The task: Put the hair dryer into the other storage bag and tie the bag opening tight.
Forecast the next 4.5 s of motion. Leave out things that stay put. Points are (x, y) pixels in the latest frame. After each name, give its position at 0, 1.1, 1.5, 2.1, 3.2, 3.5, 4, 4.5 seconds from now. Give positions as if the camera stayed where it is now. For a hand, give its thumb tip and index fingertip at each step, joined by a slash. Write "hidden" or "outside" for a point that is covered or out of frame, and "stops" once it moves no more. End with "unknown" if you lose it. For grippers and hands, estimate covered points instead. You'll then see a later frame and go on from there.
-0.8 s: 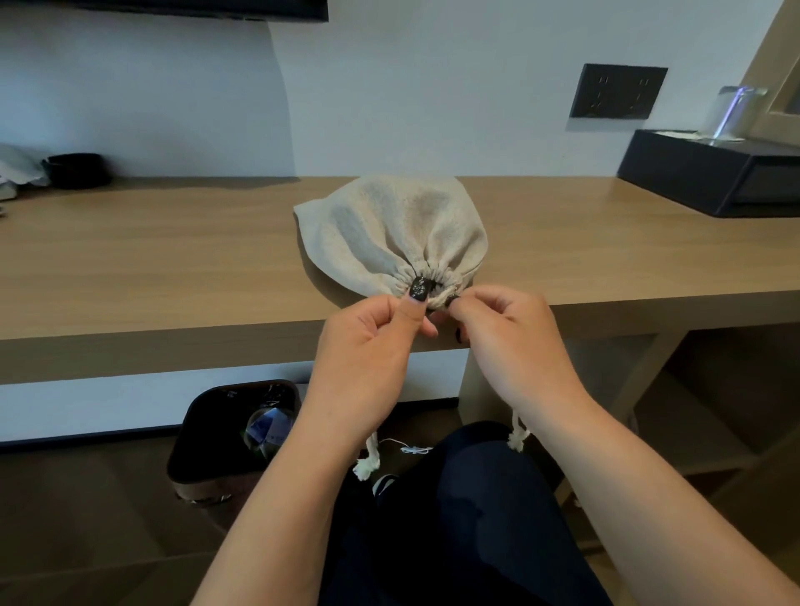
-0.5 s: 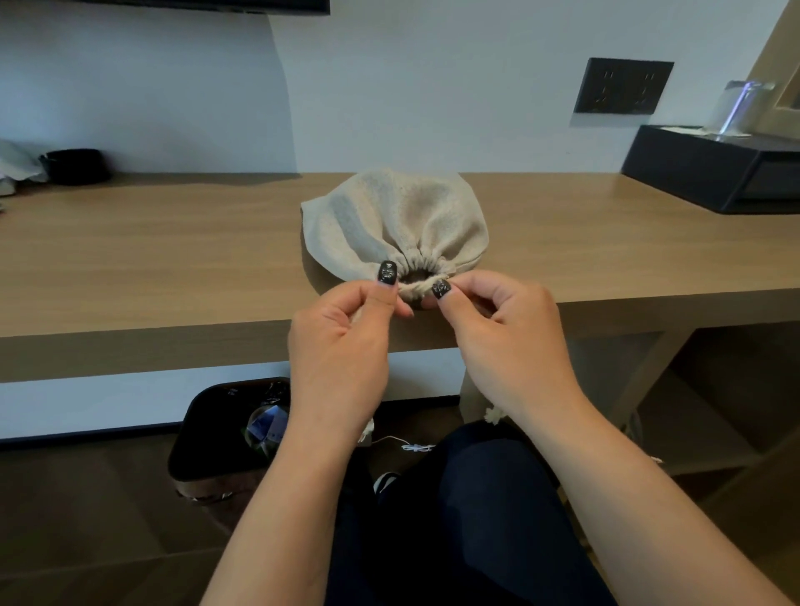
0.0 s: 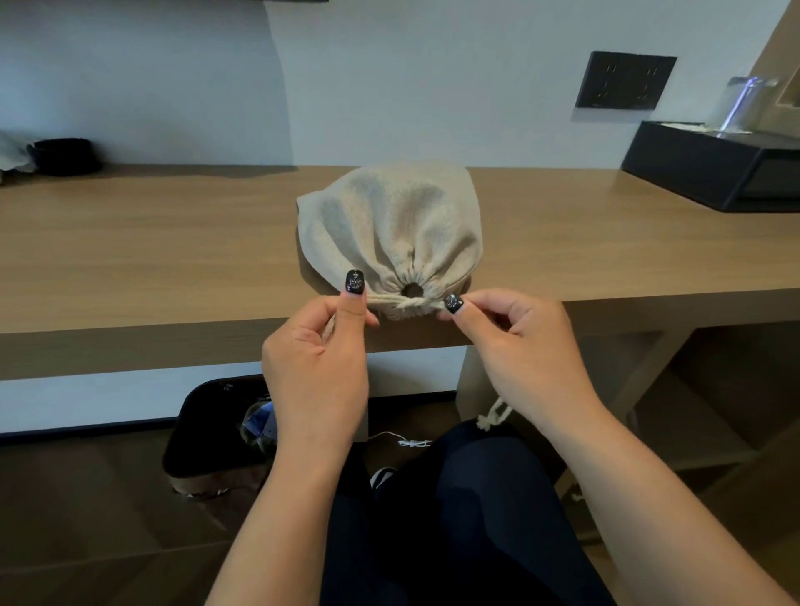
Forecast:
beige drawstring storage bag: (394, 234) (393, 230) (397, 224) (404, 199) (392, 211) (391, 211) (393, 217) (392, 226)
left hand: (351, 281)/(371, 325) (364, 294)/(369, 303) (356, 266)/(390, 275) (439, 288)/(469, 288) (397, 271)/(398, 254) (405, 292)/(397, 268) (389, 321)/(380, 290) (373, 320)/(359, 308)
right hand: (451, 300)/(436, 313) (436, 303)/(434, 316) (478, 305)/(470, 324) (454, 208)/(457, 237) (444, 274)/(438, 278) (409, 317)/(384, 251) (403, 316)/(384, 296) (407, 286)/(407, 286)

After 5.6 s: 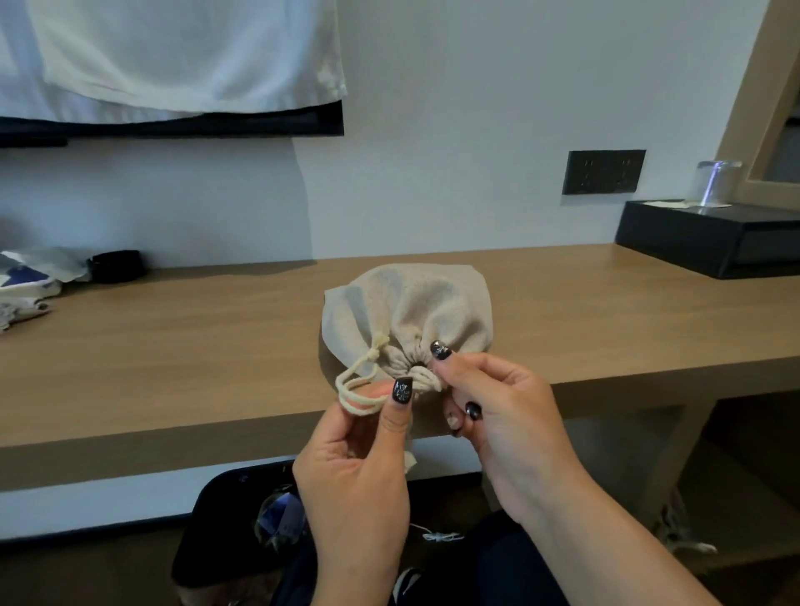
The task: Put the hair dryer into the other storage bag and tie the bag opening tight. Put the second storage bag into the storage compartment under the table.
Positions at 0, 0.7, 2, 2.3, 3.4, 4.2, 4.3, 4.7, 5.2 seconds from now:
beige drawstring storage bag: (410, 319) (415, 319) (417, 315) (434, 302) outside (781, 510) (759, 498) (723, 467) (727, 458)
left hand: (406, 389)/(398, 370) (378, 363)/(399, 364) (413, 284)/(391, 291) (431, 285)/(417, 280) outside (769, 508)/(773, 536) (757, 514)/(753, 530) (707, 481)/(671, 459) (726, 471)/(687, 442)
right hand: (428, 362)/(428, 377) (499, 344)/(502, 369) (424, 280)/(426, 296) (450, 274)/(453, 273) outside (794, 506)/(792, 497) (768, 494)/(774, 501) (731, 467)/(739, 450) (745, 460)/(750, 444)

